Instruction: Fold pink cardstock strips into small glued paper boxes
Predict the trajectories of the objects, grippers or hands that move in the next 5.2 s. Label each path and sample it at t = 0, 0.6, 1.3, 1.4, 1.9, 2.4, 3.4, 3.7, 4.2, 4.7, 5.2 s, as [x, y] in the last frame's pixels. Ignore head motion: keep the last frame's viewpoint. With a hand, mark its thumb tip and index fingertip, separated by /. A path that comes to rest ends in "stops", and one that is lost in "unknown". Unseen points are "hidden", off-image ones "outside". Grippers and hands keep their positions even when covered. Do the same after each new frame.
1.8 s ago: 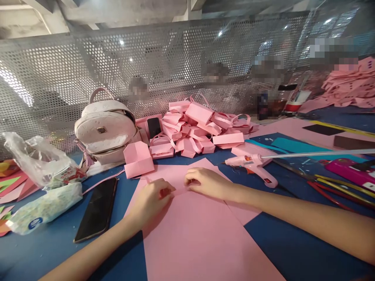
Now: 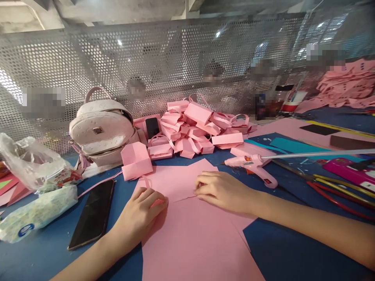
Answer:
large pink cardstock sheet: [193, 242] [197, 253] [191, 264] [190, 265] [198, 276] [204, 280] outside outside outside [246, 211] [262, 265]
left hand: [164, 203]/[170, 205] [173, 193]/[167, 203] [184, 198]/[186, 201] [184, 196]/[185, 200] [175, 206]/[176, 213] [180, 205]/[184, 205] [166, 201]/[172, 198] [196, 214]/[174, 239] [149, 260]/outside [116, 226]/[130, 226] [181, 202]/[181, 195]
right hand: [198, 194]/[199, 200] [210, 187]/[215, 193] [197, 198]/[196, 200] [193, 195]/[193, 198] [208, 186]/[213, 193] [195, 192]/[200, 198] [211, 181]/[215, 187] [212, 190]/[215, 196] [221, 192]/[224, 198] [337, 107]/[323, 123] outside

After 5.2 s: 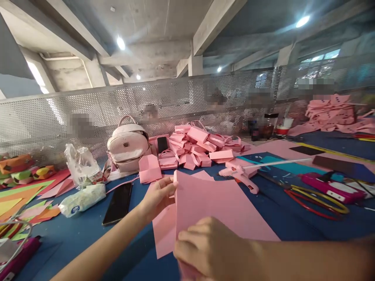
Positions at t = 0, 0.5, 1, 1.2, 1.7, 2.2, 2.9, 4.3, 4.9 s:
large pink cardstock sheet: [220, 211] [228, 242] [233, 250] [233, 250] [231, 248] [231, 247] [230, 246] [229, 236] [228, 233]
left hand: [180, 181]/[181, 183] [184, 200]/[179, 200] [179, 199]/[176, 208] [179, 202]/[175, 210] [178, 195]/[174, 204] [179, 197]/[176, 205] [181, 202]/[177, 211] [183, 209]/[177, 214] [180, 204]/[176, 211]
right hand: [180, 261]/[183, 259] [177, 194]/[182, 198] [177, 200]/[184, 207] [178, 200]/[181, 207] [180, 198]/[188, 201] [180, 196]/[188, 199] [181, 192]/[190, 194] [183, 185]/[190, 188] [184, 182]/[190, 186]

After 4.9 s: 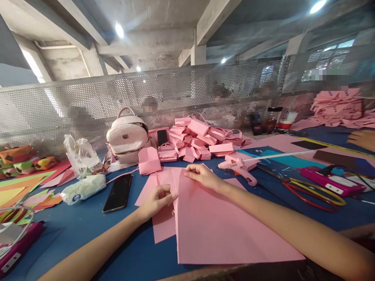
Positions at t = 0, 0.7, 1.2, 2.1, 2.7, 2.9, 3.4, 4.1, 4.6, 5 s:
large pink cardstock sheet: [224, 222] [205, 212] [152, 241] [157, 233] [175, 229] [177, 221] [176, 209] [177, 198] [178, 193] [178, 195]
left hand: [178, 194]/[174, 200] [161, 175]/[160, 175] [183, 184]/[181, 186] [180, 184]/[179, 188] [178, 191]/[188, 187] [175, 198]/[188, 185] [176, 189]/[179, 175] [186, 179]/[184, 183] [184, 175]/[181, 181] [185, 180]/[182, 185]
right hand: [183, 173]/[189, 177] [205, 150]/[205, 154] [193, 185]/[186, 186] [182, 184]/[188, 188] [188, 179]/[193, 181] [191, 179]/[195, 179] [189, 175]/[194, 178] [185, 176]/[189, 182] [184, 172]/[192, 179] [185, 173]/[193, 180]

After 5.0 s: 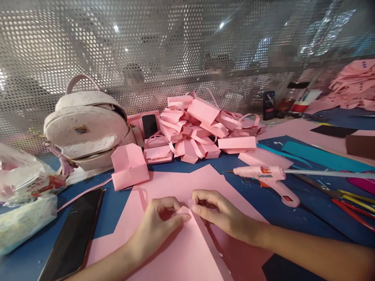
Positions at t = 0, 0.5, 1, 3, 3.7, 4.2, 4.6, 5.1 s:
large pink cardstock sheet: [179, 256] [178, 256] [178, 255] [173, 261] [173, 248] stops
pink paper strip with ragged edge: hidden [204, 230] [203, 225] [203, 232] [197, 219] [199, 218] [197, 219] [202, 223]
left hand: [190, 212]/[184, 221] [189, 210]/[184, 220] [188, 208]/[182, 219] [183, 221]/[177, 227] [178, 216]/[179, 222] [177, 215]/[177, 221] stops
right hand: [190, 205]/[204, 214] [191, 206]/[206, 214] [192, 215]/[204, 221] [193, 217]/[205, 222] [193, 219]/[207, 223] [194, 226]/[209, 225] [200, 232]/[209, 230] [216, 257]/[220, 233]

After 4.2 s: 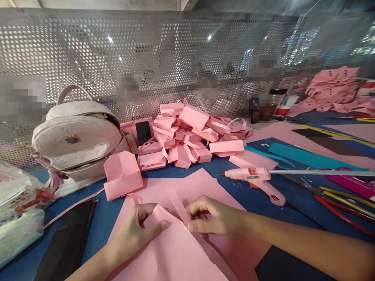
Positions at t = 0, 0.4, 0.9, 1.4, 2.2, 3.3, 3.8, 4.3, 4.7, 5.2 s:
curved pink paper strip: [136, 199] [136, 199] [136, 199] [136, 199] [136, 199] [135, 211] [134, 218] [152, 225] [166, 233] [219, 242]
left hand: [170, 221]/[170, 227] [170, 219]/[170, 227] [169, 220]/[169, 227] [170, 220]/[170, 226] [170, 221]/[169, 228] [162, 214]/[165, 206] [133, 197]/[146, 190] [136, 202]/[140, 208] [143, 207]/[145, 198] [108, 170]/[109, 166]
right hand: [186, 231]/[202, 229] [192, 237]/[201, 235] [207, 261]/[212, 236] unknown

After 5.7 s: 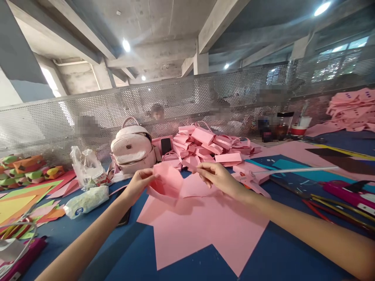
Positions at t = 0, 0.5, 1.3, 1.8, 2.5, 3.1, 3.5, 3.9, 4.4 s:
curved pink paper strip: [190, 166] [185, 173] [177, 183] [177, 183] [181, 182] stops
small pink paper box with open flap: [165, 186] [183, 196] [175, 198] [179, 197] [185, 198] [185, 201] [184, 200] stops
left hand: [160, 174]/[159, 175] [177, 180]/[173, 182] [170, 186]/[164, 189] [166, 182]/[166, 183] [162, 178]/[167, 183] [171, 186]/[171, 183] [172, 187]/[173, 189] [171, 187]/[171, 186] [170, 188]/[167, 187]

